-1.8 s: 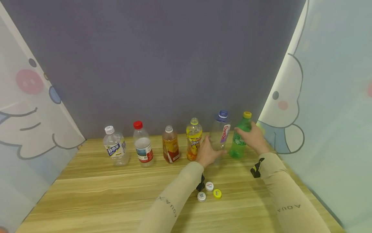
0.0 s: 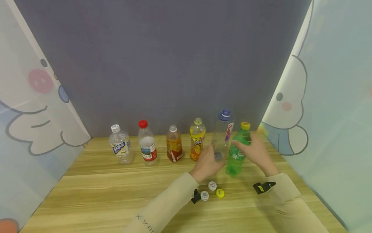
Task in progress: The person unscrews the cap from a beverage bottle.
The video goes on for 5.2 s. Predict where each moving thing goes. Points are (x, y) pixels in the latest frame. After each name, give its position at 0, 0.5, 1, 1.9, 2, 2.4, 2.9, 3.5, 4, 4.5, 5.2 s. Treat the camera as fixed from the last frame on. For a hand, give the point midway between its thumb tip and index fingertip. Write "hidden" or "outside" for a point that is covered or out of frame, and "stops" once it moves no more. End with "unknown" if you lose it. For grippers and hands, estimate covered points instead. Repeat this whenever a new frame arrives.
green Sprite bottle: (239, 150) (223, 151) (208, 155) (194, 159) (194, 159) (192, 159) (189, 157) (190, 160) (190, 160) (190, 160) (191, 164)
golden yellow Sprite cap: (245, 126) (231, 126) (219, 127) (212, 129) (213, 128) (213, 130) (213, 133) (218, 142) stops
left hand: (223, 156) (213, 158) (204, 159) (195, 168) (195, 168) (192, 167) (185, 164) (185, 166) (183, 166) (184, 167) (186, 173)
right hand: (239, 139) (223, 142) (208, 144) (197, 147) (197, 147) (203, 145) (216, 139) (217, 142) (216, 145) (216, 146) (218, 149)

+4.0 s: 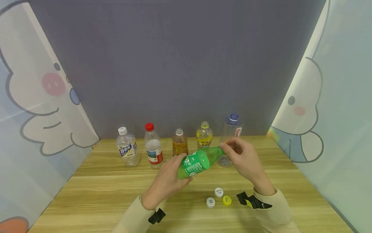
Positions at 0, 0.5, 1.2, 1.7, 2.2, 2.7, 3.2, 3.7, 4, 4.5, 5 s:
green Sprite bottle: (195, 164) (195, 165) (197, 169) (196, 169) (196, 169) (197, 171) (197, 172) (197, 174) (197, 175) (196, 171) (194, 170)
left hand: (189, 171) (189, 172) (191, 178) (190, 177) (191, 177) (191, 179) (192, 181) (192, 182) (194, 184) (190, 179) (190, 180)
right hand: (223, 150) (223, 151) (225, 155) (225, 150) (223, 154) (224, 155) (224, 156) (224, 158) (224, 159) (223, 148) (222, 153)

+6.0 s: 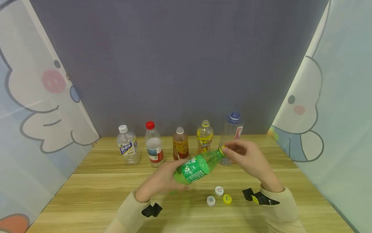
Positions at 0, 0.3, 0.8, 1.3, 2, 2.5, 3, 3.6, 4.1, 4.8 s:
green Sprite bottle: (195, 170) (193, 168) (194, 169) (193, 168) (193, 168) (193, 169) (193, 169) (188, 164) (185, 156) (184, 148)
golden yellow Sprite cap: (223, 151) (222, 149) (223, 151) (222, 150) (222, 149) (222, 151) (223, 152) (228, 149) (215, 159) (207, 177)
left hand: (190, 178) (188, 177) (189, 177) (188, 177) (188, 177) (187, 177) (187, 177) (184, 173) (183, 165) (182, 158)
right hand: (224, 151) (224, 150) (225, 151) (223, 151) (224, 152) (225, 149) (225, 155) (228, 153) (216, 164) (209, 183)

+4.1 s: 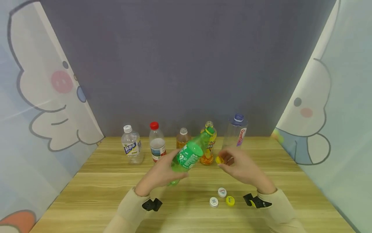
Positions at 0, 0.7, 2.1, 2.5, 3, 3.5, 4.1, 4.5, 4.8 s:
green Sprite bottle: (189, 156) (187, 149) (196, 152) (201, 157) (207, 162) (220, 160) (240, 154) (252, 150) (258, 146)
golden yellow Sprite cap: (219, 160) (210, 178) (208, 189) stops
left hand: (186, 165) (186, 158) (196, 161) (200, 166) (207, 173) (181, 154) (155, 134) (155, 135) (156, 138)
right hand: (220, 165) (212, 184) (208, 168) (206, 153) (206, 156) (222, 152) (243, 146) (255, 144) (262, 141)

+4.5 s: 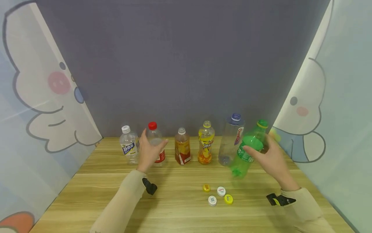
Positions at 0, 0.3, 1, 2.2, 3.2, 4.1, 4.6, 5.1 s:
green Sprite bottle: (249, 149) (255, 145) (258, 142) stops
clear bottle with red and white label: (156, 146) (156, 146) (156, 146) (157, 149) (163, 153) (178, 160) (184, 165) (185, 167)
red bottle cap: (152, 126) (152, 126) (152, 126) (152, 127) (161, 129) (187, 142) (198, 150) (204, 154)
left hand: (153, 135) (154, 138) (156, 140) (156, 142) (165, 147) (183, 160) (191, 166) (193, 168)
right hand: (252, 142) (259, 140) (262, 135) (273, 135) (240, 140) (215, 148) (206, 155) (201, 160)

